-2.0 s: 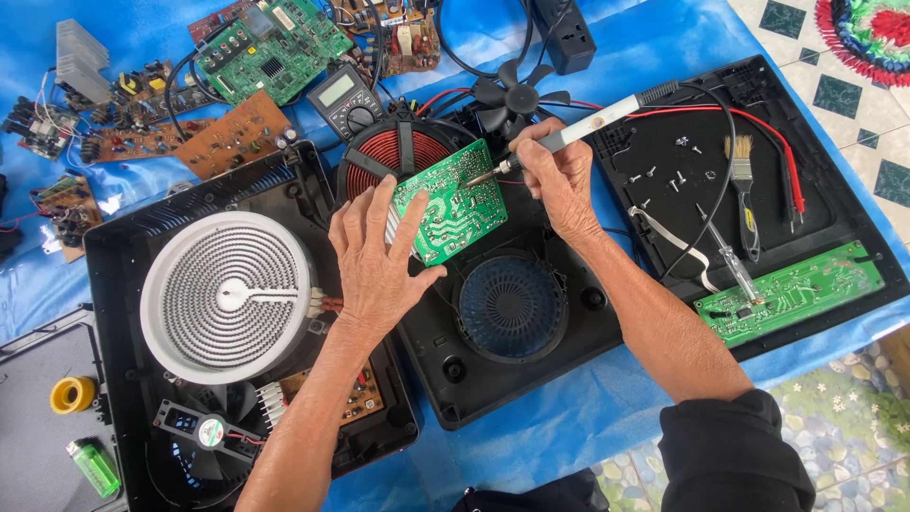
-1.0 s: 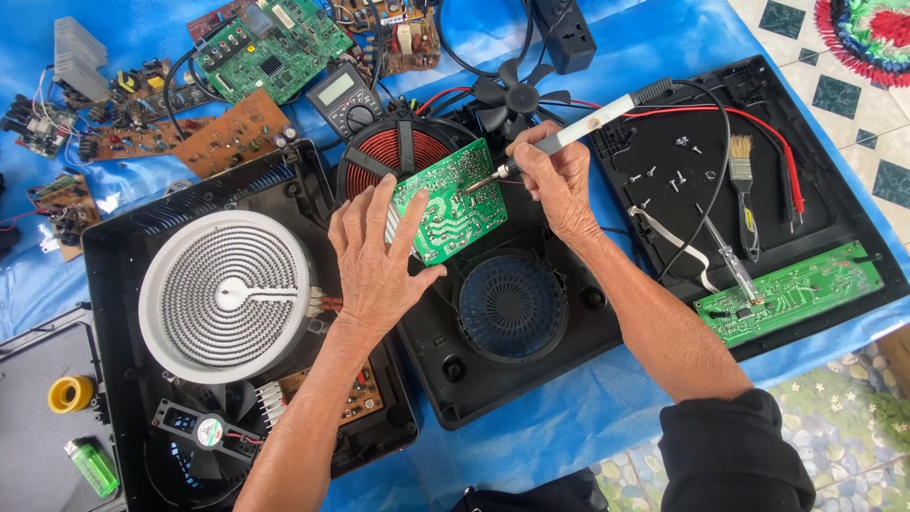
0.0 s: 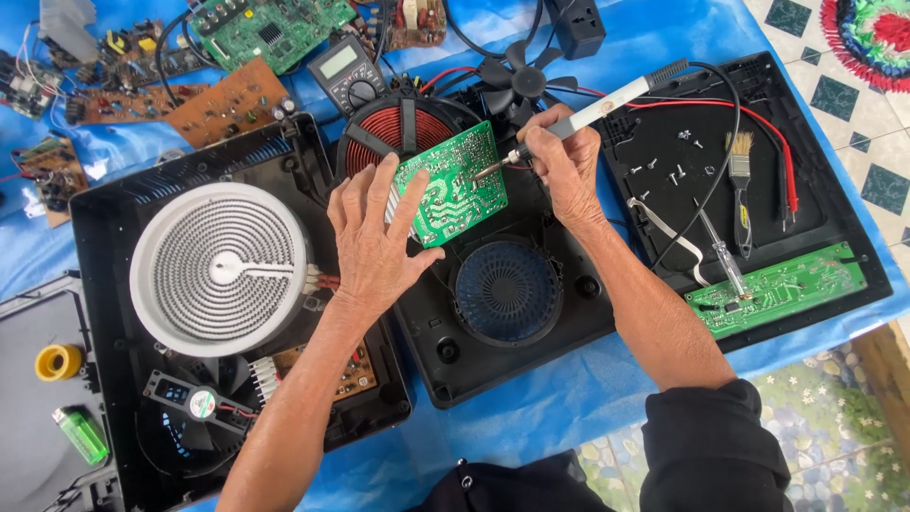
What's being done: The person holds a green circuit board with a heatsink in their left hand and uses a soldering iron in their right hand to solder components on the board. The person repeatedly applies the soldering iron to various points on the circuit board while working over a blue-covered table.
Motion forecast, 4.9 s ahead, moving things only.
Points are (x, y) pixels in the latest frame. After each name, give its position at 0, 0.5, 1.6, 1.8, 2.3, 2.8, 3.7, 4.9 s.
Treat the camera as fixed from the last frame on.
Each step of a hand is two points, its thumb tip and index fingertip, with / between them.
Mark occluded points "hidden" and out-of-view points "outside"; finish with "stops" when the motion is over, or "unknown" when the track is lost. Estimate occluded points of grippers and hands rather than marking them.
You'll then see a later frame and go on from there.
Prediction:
white and grey soldering iron: (582, 118) (605, 115) (570, 85) (568, 91) (563, 95) (563, 94) (558, 94) (550, 94)
left hand: (438, 254)/(429, 175) (443, 255)/(426, 177) (451, 253)/(427, 174) (448, 247)/(426, 174) (437, 229)/(423, 175) stops
right hand: (532, 128)/(522, 138) (559, 114)/(547, 128) (526, 81)/(512, 88) (521, 86)/(506, 99) (511, 107)/(501, 115) stops

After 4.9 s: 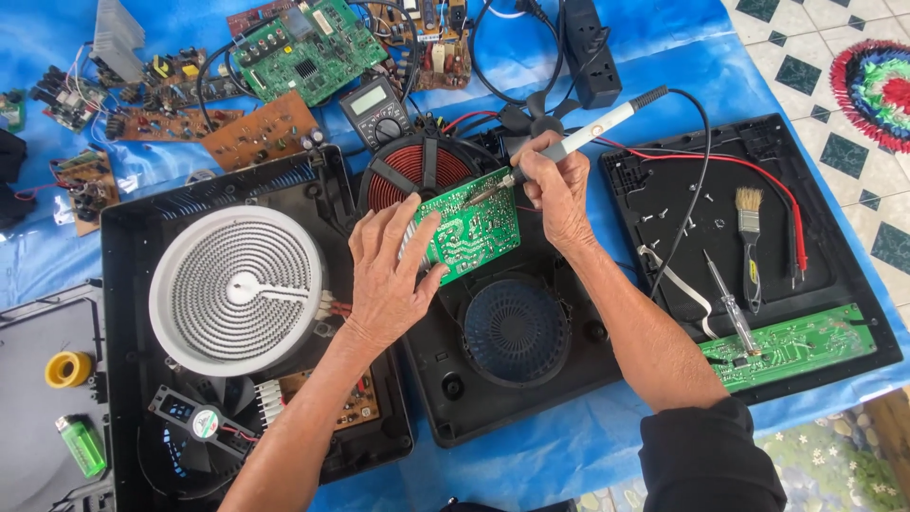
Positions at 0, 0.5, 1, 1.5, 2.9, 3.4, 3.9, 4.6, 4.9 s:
white and grey soldering iron: (567, 145) (569, 148) (570, 150) (566, 155) (565, 161) (559, 174) (539, 233) (563, 237) (562, 241)
right hand: (526, 154)/(516, 161) (520, 159)/(510, 166) (520, 161)/(510, 167) (516, 163)/(506, 170) (512, 167)/(503, 171) (500, 179)/(492, 179) (476, 216)/(471, 209) (505, 225)/(499, 222) (503, 225)/(498, 221)

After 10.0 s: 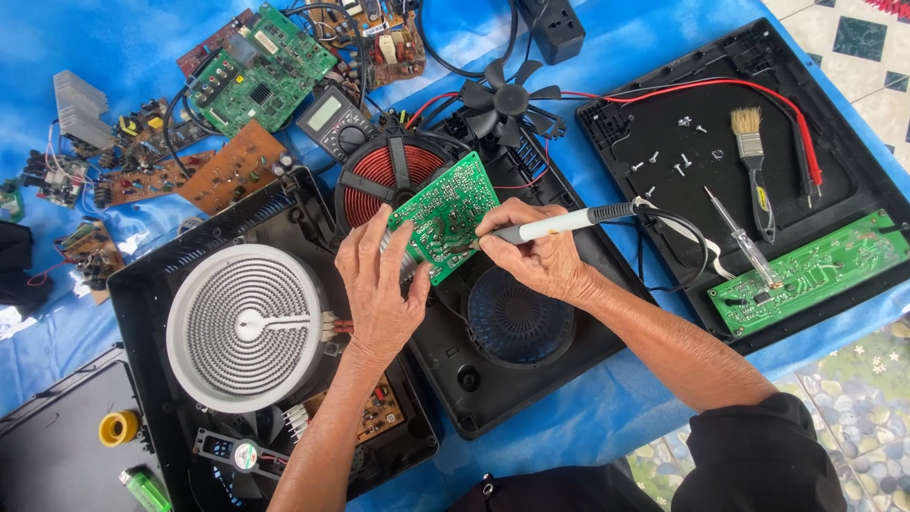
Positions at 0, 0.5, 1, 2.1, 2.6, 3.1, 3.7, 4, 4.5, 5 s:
white and grey soldering iron: (536, 229) (547, 228) (544, 228) (543, 228) (544, 229) (549, 225) (547, 225) (552, 223) stops
right hand: (484, 232)/(478, 230) (486, 224)/(482, 218) (484, 227)/(481, 221) (485, 226)/(480, 221) (485, 225)/(480, 219) (488, 221)/(482, 215) (491, 219)/(484, 213) (492, 215)/(486, 211) stops

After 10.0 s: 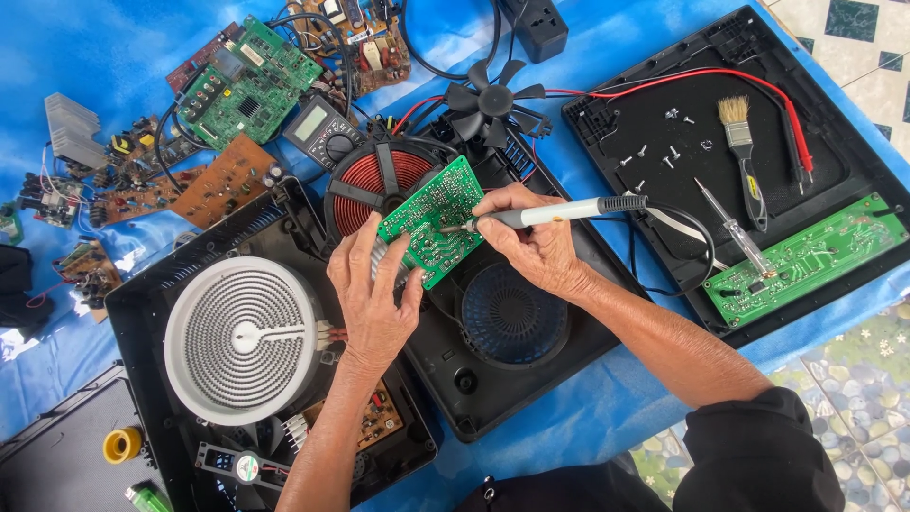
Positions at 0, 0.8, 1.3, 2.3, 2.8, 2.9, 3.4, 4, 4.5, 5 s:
white and grey soldering iron: (539, 215) (543, 211) (540, 214) (541, 211) (543, 211) (545, 211) (539, 214) (546, 209) (550, 208) (553, 202)
right hand: (479, 215)/(473, 212) (484, 212)/(476, 211) (480, 213)/(473, 211) (483, 212)/(474, 209) (486, 212)/(477, 209) (487, 211)/(477, 208) (479, 213)/(469, 208) (487, 209)/(478, 205) (490, 210)/(481, 203) (508, 203)/(503, 195)

